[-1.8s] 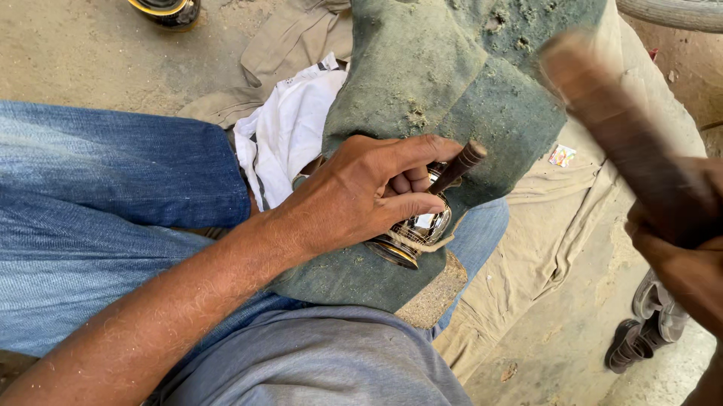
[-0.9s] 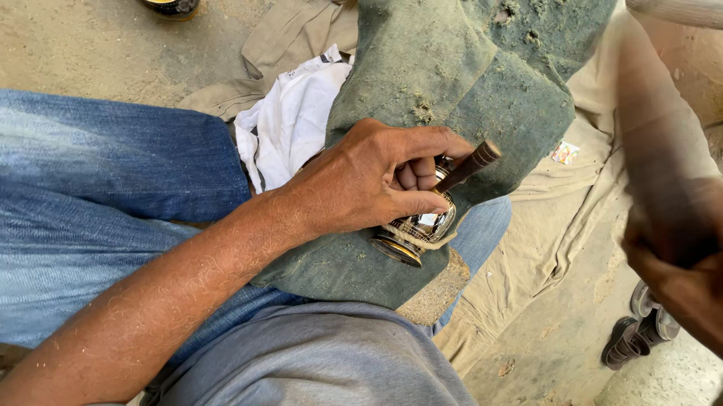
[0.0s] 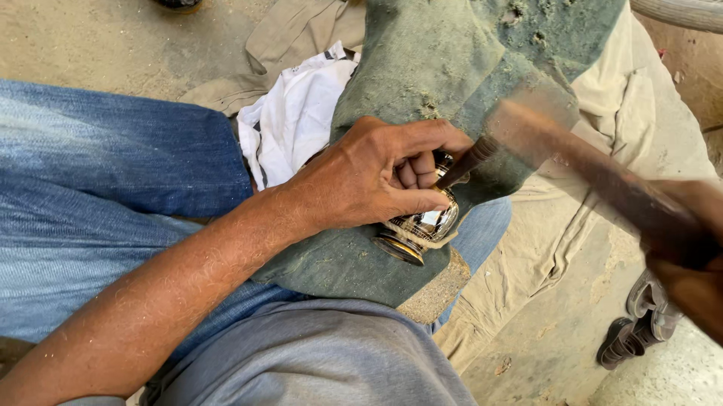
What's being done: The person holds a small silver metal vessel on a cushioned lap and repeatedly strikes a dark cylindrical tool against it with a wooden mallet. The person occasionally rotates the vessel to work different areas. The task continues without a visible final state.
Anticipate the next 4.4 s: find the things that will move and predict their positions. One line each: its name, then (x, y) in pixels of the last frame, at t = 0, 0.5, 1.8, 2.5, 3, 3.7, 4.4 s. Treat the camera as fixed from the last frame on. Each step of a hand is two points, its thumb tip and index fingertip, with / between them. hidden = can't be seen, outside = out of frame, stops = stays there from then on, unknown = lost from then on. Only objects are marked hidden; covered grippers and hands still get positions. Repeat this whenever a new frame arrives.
wooden mallet stick: (604, 180) (710, 239) (633, 225) (609, 217) (595, 179) (634, 198) (663, 224)
dark cylindrical chisel: (463, 166) (460, 167) (513, 206) (526, 211) (524, 210) (529, 215) (529, 220)
left hand: (446, 203)/(471, 150) (442, 206)/(470, 146) (491, 239)/(509, 203) (506, 238)/(533, 193) (500, 239)/(530, 194) (500, 242)/(537, 198) (501, 245)/(539, 202)
right hand: (637, 226)/(654, 203) (663, 229)/(676, 236) (539, 274)/(565, 264) (594, 275)/(629, 235) (577, 263)/(599, 239) (598, 275)/(622, 246) (590, 295)/(639, 247)

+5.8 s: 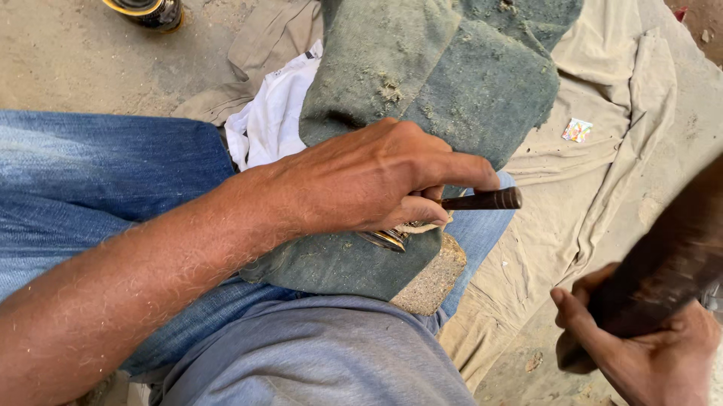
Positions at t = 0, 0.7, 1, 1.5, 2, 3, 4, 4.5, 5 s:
wooden mallet stick: (672, 259) (665, 271) (663, 316) (573, 268) (573, 270) (486, 281) (470, 281) (625, 247) (606, 162)
dark cylindrical chisel: (478, 201) (473, 204) (473, 205) (468, 210) (469, 182) hidden (453, 136) (497, 144) (502, 148)
small shiny metal vase: (401, 223) (401, 223) (401, 223) (401, 223) (401, 223) (418, 205) (420, 198) stops
left hand: (445, 228)/(495, 184) (441, 227)/(497, 190) (435, 231)/(494, 193) (425, 230)/(486, 197) (438, 225)/(507, 163) (380, 253)/(420, 181) (451, 173)/(460, 143) (474, 183)/(500, 132) (477, 182)/(510, 132)
right hand: (557, 304)/(580, 297) (557, 302)/(583, 295) (555, 309)/(579, 303) (548, 313)/(575, 306) (506, 299)/(517, 297) (450, 299)/(457, 292) (444, 294)/(447, 290) (556, 263)/(589, 238) (568, 225)/(584, 202)

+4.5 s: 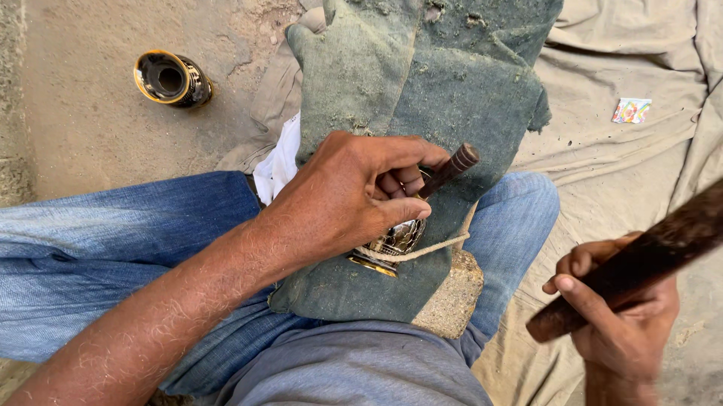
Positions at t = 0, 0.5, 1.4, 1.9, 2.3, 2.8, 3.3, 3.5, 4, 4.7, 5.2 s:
wooden mallet stick: (644, 259) (616, 160) (593, 166) (661, 170) (576, 173) (596, 110) (620, 111) (588, 117) (664, 176) (659, 141) (588, 163)
dark cylindrical chisel: (445, 174) (449, 177) (447, 176) (442, 173) (438, 173) (438, 163) (442, 166) (434, 163) stops
left hand: (428, 214)/(447, 161) (431, 213)/(453, 161) (428, 211)/(453, 164) (424, 208)/(450, 154) (415, 211)/(438, 165) (421, 202)/(439, 149) (415, 207)/(440, 162) (420, 199)/(439, 141) (411, 204)/(432, 158) stops
right hand: (563, 282)/(601, 251) (585, 235)/(598, 208) (586, 240)/(593, 215) (596, 231)/(614, 202) (595, 224)/(603, 203) (571, 198)/(586, 172) (558, 204)/(565, 171) (566, 212)/(576, 188) (598, 215)/(612, 181) (598, 210)/(614, 176) (600, 226)/(619, 203)

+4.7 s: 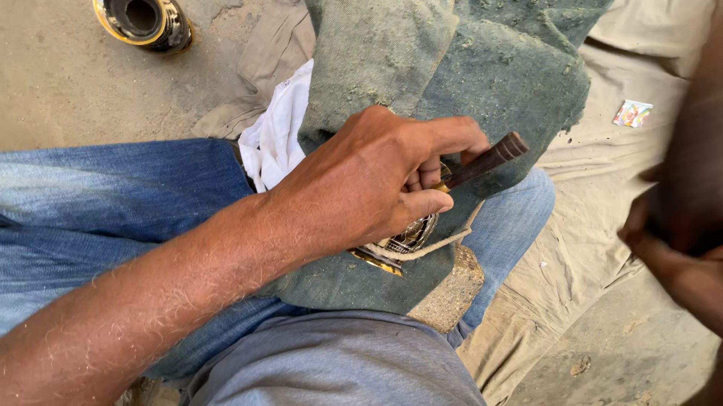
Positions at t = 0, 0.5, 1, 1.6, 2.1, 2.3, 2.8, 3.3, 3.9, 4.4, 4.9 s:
wooden mallet stick: (698, 158) (611, 170) (684, 167) (667, 126) (606, 152) (684, 127) (609, 165) (681, 141) (667, 266) (639, 170) (663, 249)
dark cylindrical chisel: (481, 165) (480, 168) (481, 177) (490, 153) (496, 155) (492, 156) (496, 160) (488, 166) (489, 163) (492, 173) (515, 175)
left hand: (446, 208)/(481, 157) (441, 204)/(485, 153) (449, 208)/(488, 159) (468, 195)/(487, 151) (469, 198)/(493, 150) (466, 198)/(491, 147) (465, 197)/(500, 149) (465, 208)/(497, 146) (460, 209)/(492, 144) (461, 214)/(501, 156) (512, 235)/(552, 140)
right hand: (618, 222)/(641, 188) (612, 236)/(636, 215) (617, 238)/(652, 218) (638, 225)/(645, 227) (640, 202)/(649, 195) (639, 205)/(651, 199) (606, 222)/(614, 213) (621, 230)/(640, 224) (633, 227)/(659, 223) (621, 248)/(639, 224) (587, 255)/(637, 214)

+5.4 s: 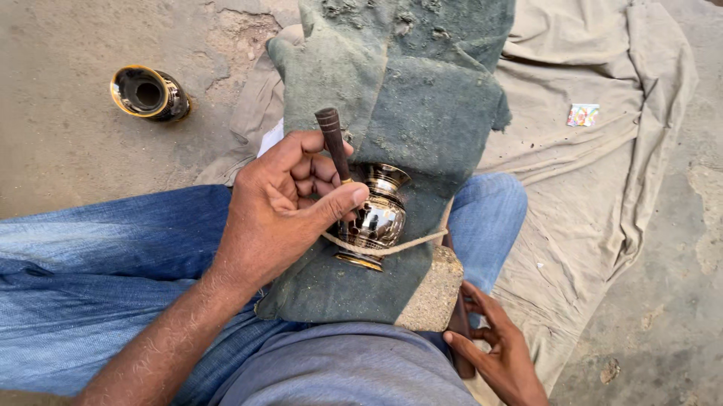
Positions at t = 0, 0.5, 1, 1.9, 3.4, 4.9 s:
wooden mallet stick: (458, 316) hidden hidden hidden (610, 193) (614, 46)
dark cylindrical chisel: (337, 152) (339, 170) (351, 248) (358, 169) (387, 165) (366, 162)
left hand: (358, 192)/(348, 155) (362, 212)/(349, 172) (344, 276)/(336, 245) (356, 211)/(359, 174) (382, 205)/(385, 158) (369, 201)/(361, 148)
right hand: (450, 341)/(467, 289) (570, 266)/(576, 245) (376, 222)/(405, 193) (418, 174)/(432, 154) (537, 245)/(562, 221) (600, 141)/(587, 107)

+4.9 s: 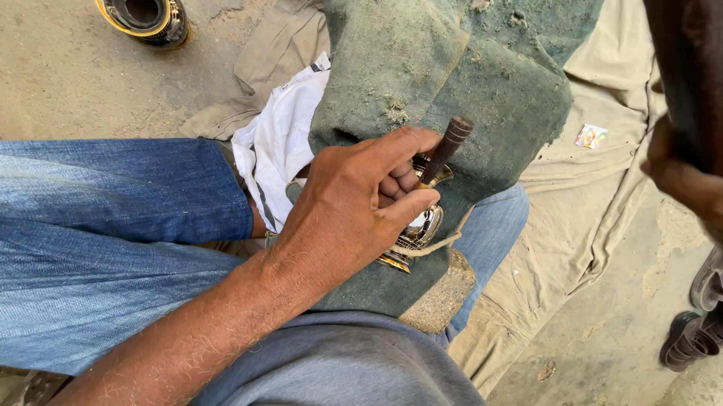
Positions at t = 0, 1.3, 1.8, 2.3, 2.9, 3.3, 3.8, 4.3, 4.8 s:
wooden mallet stick: (691, 79) (705, 190) (703, 155) (685, 248) (595, 155) (680, 246) (657, 187) (591, 164) (576, 178)
dark cylindrical chisel: (442, 156) (449, 158) (449, 159) (447, 160) (444, 153) (486, 160) (516, 175) (515, 173) (514, 169)
left hand: (433, 201)/(440, 139) (436, 202)/(455, 143) (434, 205)/(452, 145) (431, 207)/(452, 146) (440, 198)/(456, 127) (471, 202)/(485, 162) (491, 211)/(515, 164) (489, 211)/(516, 165) (486, 207)/(513, 165)
right hand: (644, 173)/(642, 136) (626, 199)/(639, 191) (631, 208)/(643, 204) (645, 217)/(656, 198) (640, 228)/(654, 187) (638, 245)/(683, 207) (584, 245)/(619, 216) (575, 251)/(592, 240) (571, 247)/(587, 223)

